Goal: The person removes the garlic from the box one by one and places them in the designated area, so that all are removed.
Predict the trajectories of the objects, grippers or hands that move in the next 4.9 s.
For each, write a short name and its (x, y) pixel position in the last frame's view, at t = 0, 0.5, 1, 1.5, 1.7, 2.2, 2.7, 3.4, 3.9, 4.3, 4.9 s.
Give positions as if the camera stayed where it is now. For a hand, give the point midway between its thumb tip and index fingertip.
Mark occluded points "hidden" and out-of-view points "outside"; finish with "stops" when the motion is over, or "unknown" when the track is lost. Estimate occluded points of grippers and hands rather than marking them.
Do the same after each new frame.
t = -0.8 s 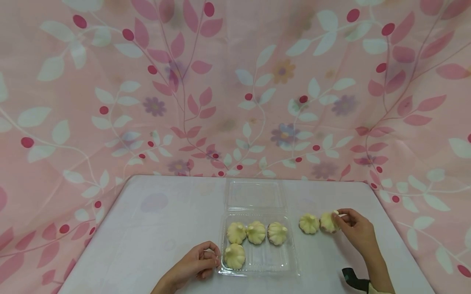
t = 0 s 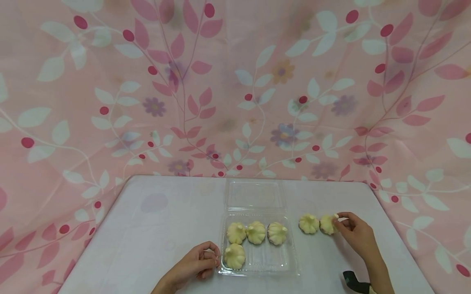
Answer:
right hand: (334, 220) (335, 219) (337, 216) (331, 215) (326, 217) (312, 222) (294, 229) (274, 238) (259, 244) (245, 248) (235, 252)

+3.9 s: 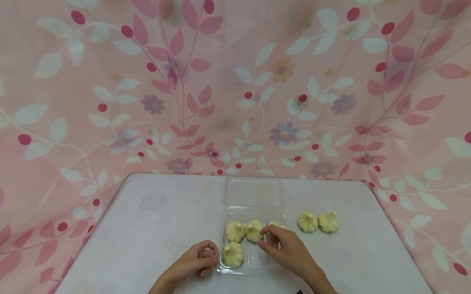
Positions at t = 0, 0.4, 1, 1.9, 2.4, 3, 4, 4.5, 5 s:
garlic bulb: (233, 254) (233, 254) (233, 254) (233, 254) (231, 255) (233, 254) (248, 244) (267, 234) (282, 227)
right hand: (257, 242) (244, 247) (233, 251) (225, 254) (226, 255) (230, 252) (249, 240) (269, 231) (287, 222)

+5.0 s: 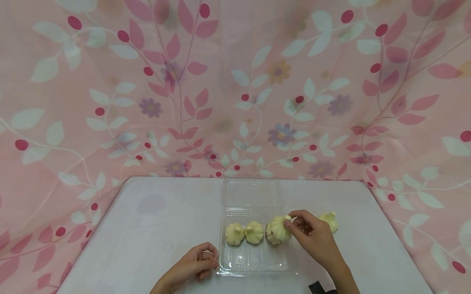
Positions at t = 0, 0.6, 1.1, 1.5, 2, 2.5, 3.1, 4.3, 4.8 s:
garlic bulb: (280, 228) (302, 220) (316, 216) (328, 214) (340, 212) (347, 213) (347, 219) stops
right hand: (285, 224) (307, 215) (323, 211) (336, 207) (350, 206) (358, 207) (357, 213) (354, 219) (356, 220)

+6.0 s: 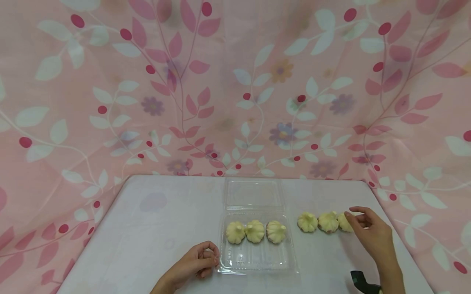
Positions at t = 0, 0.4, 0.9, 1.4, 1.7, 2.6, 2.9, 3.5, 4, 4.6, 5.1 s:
right hand: (348, 212) (338, 213) (324, 214) (312, 217) (306, 219) (289, 225) (285, 227) (281, 230) stops

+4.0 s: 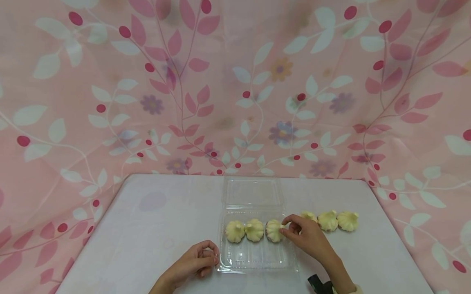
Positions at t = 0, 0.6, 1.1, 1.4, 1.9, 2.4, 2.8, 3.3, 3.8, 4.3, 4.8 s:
garlic bulb: (275, 230) (275, 232) (276, 231) (279, 229) (289, 224) (296, 223) (302, 225) (307, 229) (311, 235) (313, 240) (313, 241)
right hand: (280, 230) (279, 229) (281, 227) (284, 225) (294, 220) (303, 219) (308, 220) (313, 224) (316, 230) (318, 233) (316, 235)

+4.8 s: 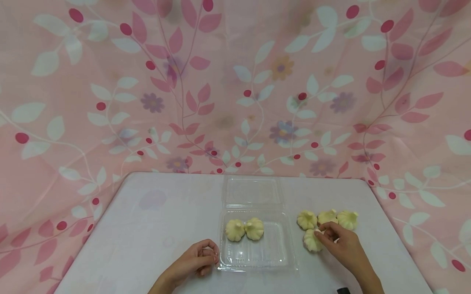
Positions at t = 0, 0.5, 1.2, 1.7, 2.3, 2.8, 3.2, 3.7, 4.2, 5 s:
right hand: (316, 234) (315, 235) (315, 236) (315, 234) (308, 230) (296, 225) (286, 222) (273, 222) (266, 223) (255, 220)

